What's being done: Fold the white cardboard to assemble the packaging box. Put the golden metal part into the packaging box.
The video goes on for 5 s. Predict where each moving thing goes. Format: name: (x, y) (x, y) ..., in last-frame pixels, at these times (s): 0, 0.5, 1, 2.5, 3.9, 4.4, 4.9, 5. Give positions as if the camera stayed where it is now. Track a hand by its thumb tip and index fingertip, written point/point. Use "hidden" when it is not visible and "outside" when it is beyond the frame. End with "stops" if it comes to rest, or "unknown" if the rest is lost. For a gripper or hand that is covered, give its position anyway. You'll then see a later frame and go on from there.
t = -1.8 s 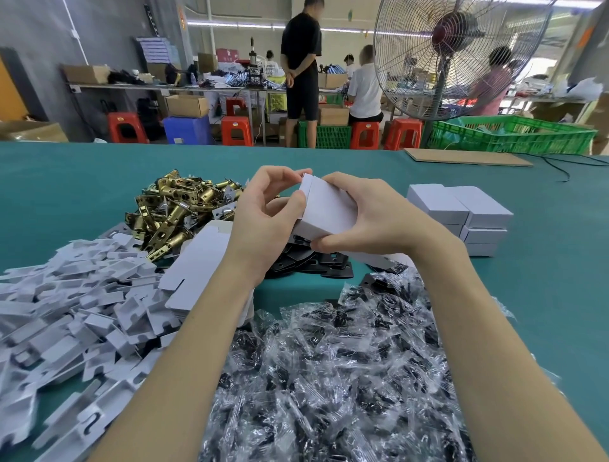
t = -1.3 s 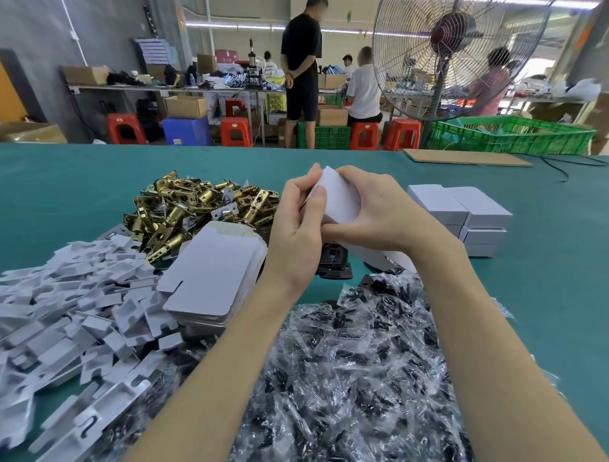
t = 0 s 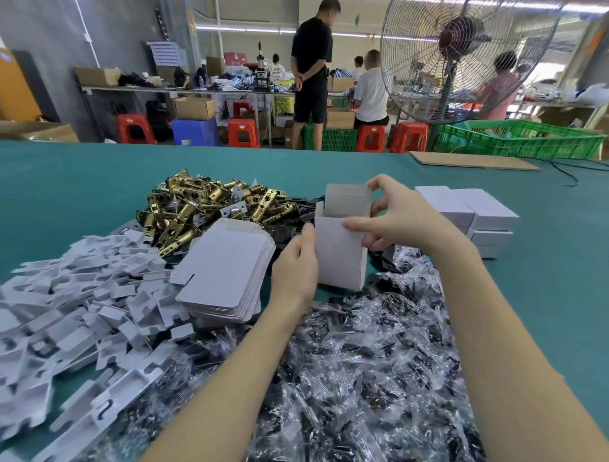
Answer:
white cardboard box: (341, 246) (343, 239) (334, 252) (328, 248) (348, 244) (355, 246) (348, 239) (345, 239)
golden metal latch: (264, 205) (264, 205) (264, 205) (252, 191) (368, 179) (365, 179) (339, 206) (330, 215)
left hand: (309, 224)/(326, 244) (318, 225)/(328, 231) (315, 226)/(318, 237) (318, 233)/(317, 236) (326, 229)/(337, 242) (336, 231)/(344, 239) (361, 259)/(347, 229) (355, 262)/(343, 231)
right hand: (344, 221)/(361, 195) (353, 205)/(361, 187) (296, 187)/(291, 187) (253, 166)/(255, 170) (395, 159)/(388, 158) (375, 149)/(376, 153) (340, 196)/(339, 205) (331, 210)/(329, 215)

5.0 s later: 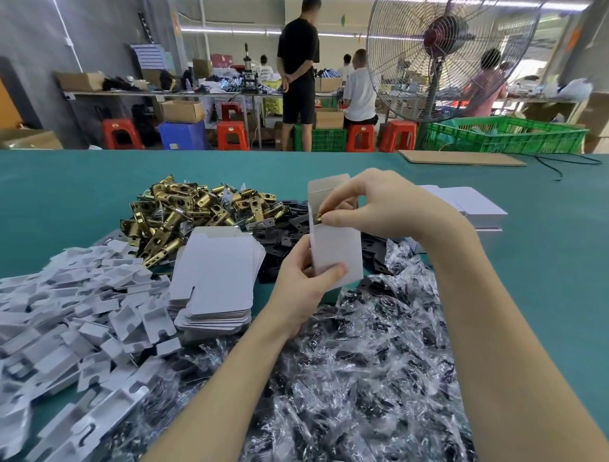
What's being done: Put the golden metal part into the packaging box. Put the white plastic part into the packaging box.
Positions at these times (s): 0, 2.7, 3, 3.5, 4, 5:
white cardboard box: (336, 243) (327, 255) (325, 242) (321, 244) (324, 243) (299, 240)
white plastic part: hidden (263, 202) (351, 181) hidden hidden hidden
left hand: (346, 266)/(333, 235) (338, 269)/(324, 243) (339, 274)/(325, 245) (334, 264)/(316, 249) (337, 267)/(322, 247) (317, 253)/(297, 241)
right hand: (320, 214)/(318, 220) (262, 195)/(268, 197) (372, 174)/(356, 170) (329, 207)/(329, 217) (320, 213)/(331, 209) (334, 280)/(351, 275)

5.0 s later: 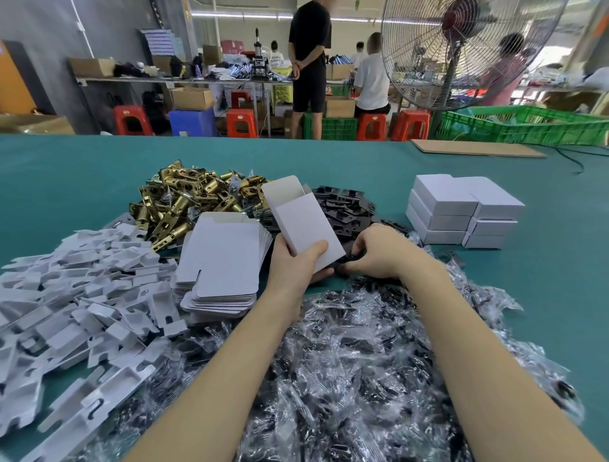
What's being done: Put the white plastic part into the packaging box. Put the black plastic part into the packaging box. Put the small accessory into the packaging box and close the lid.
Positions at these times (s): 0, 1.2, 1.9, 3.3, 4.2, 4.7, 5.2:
white cardboard box: (306, 227) (339, 239) (346, 244) (329, 236) (338, 239) (344, 240) (335, 234)
black plastic plate: (350, 264) (357, 178) (347, 198) hidden hidden hidden hidden
small clear bag of screws: hidden hidden hidden (398, 248) (376, 180) (361, 201) (342, 207)
left hand: (324, 240)/(304, 228) (352, 253)/(337, 230) (361, 252)/(349, 235) (343, 242)/(325, 229) (351, 249)/(335, 231) (355, 265)/(340, 241) (350, 254)/(334, 232)
right hand: (341, 269)/(359, 264) (360, 168)/(358, 176) (361, 185)/(353, 200) (396, 239)/(385, 239) (379, 179)/(369, 176) (371, 197)/(342, 205) (352, 191)/(328, 201)

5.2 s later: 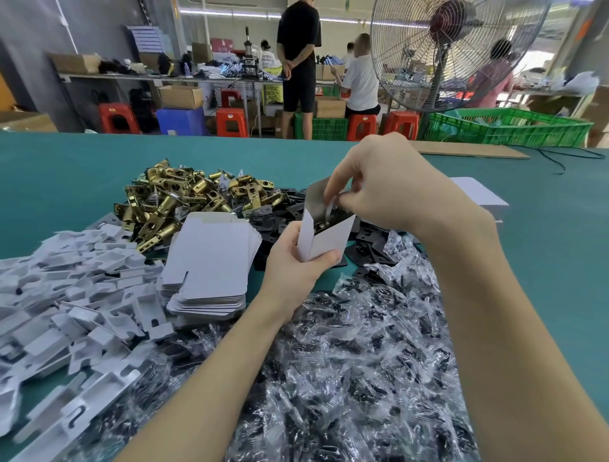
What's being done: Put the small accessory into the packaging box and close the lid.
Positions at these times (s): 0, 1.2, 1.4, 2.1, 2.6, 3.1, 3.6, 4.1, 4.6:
white cardboard box: (325, 234) (323, 234) (326, 237) (322, 244) (324, 246) (332, 245) (325, 246) (331, 249) (335, 248)
left hand: (340, 254)/(324, 232) (339, 247)/(319, 221) (342, 249)/(322, 222) (292, 200)/(333, 220) (310, 214)/(332, 233) (344, 235)/(337, 224) (334, 224)/(332, 226) (347, 229)/(334, 228) (350, 234)/(339, 234)
right hand: (342, 191)/(318, 201) (371, 177)/(362, 180) (352, 196)/(326, 214) (332, 212)/(315, 222) (333, 207)/(319, 202) (344, 205)/(332, 210) (321, 207)/(325, 205) (326, 209)/(318, 203) (331, 208)/(321, 201)

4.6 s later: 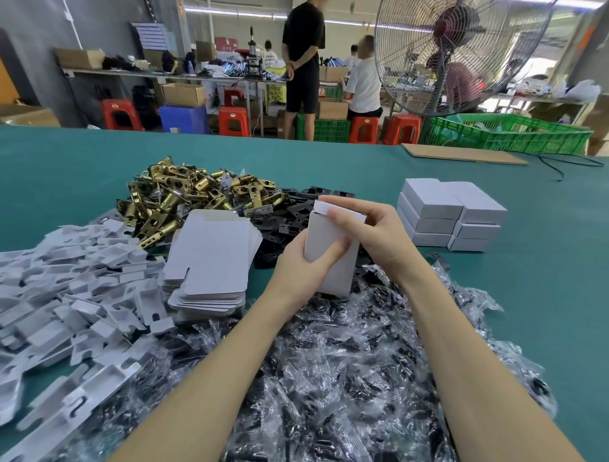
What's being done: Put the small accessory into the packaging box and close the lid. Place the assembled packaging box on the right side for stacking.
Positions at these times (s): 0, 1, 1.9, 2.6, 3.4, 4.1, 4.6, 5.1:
white cardboard box: (334, 249) (333, 254) (330, 255) (325, 238) (328, 211) (447, 228) (490, 247) (488, 258)
left hand: (349, 235)/(338, 235) (352, 241)/(342, 239) (348, 233)/(341, 235) (317, 221)/(322, 230) (321, 224)/(314, 215) (334, 240)/(337, 242) (335, 243)/(338, 247) (337, 243)/(339, 249)
right hand: (331, 209)/(322, 201) (335, 212)/(313, 204) (329, 223)/(302, 209) (347, 185)/(331, 187) (349, 225)/(340, 224) (483, 221)/(478, 232) (527, 236)/(519, 237) (469, 264)/(500, 265)

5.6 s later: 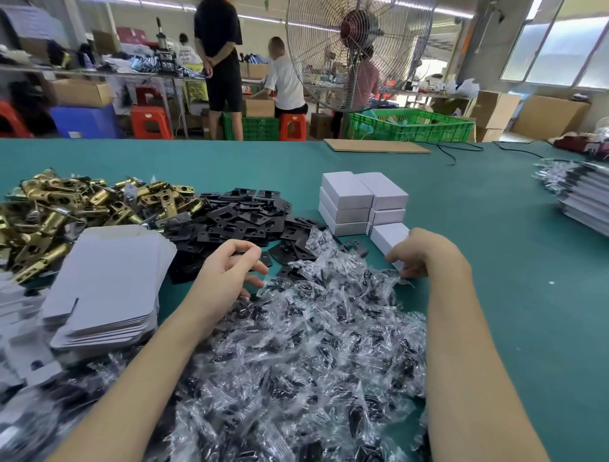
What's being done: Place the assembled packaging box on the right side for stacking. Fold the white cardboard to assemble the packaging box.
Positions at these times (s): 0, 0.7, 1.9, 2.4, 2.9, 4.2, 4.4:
white cardboard box: (395, 243) (372, 247) stops
white cardboard box blank: (108, 279) (108, 279) (108, 279) (102, 282) (170, 208) (233, 225) (230, 230)
right hand: (392, 259)/(404, 252) (355, 207)/(361, 199) (169, 269)/(161, 259) (142, 272)/(124, 272) (208, 197)/(204, 195) (223, 192)/(250, 185) (225, 203)/(255, 200)

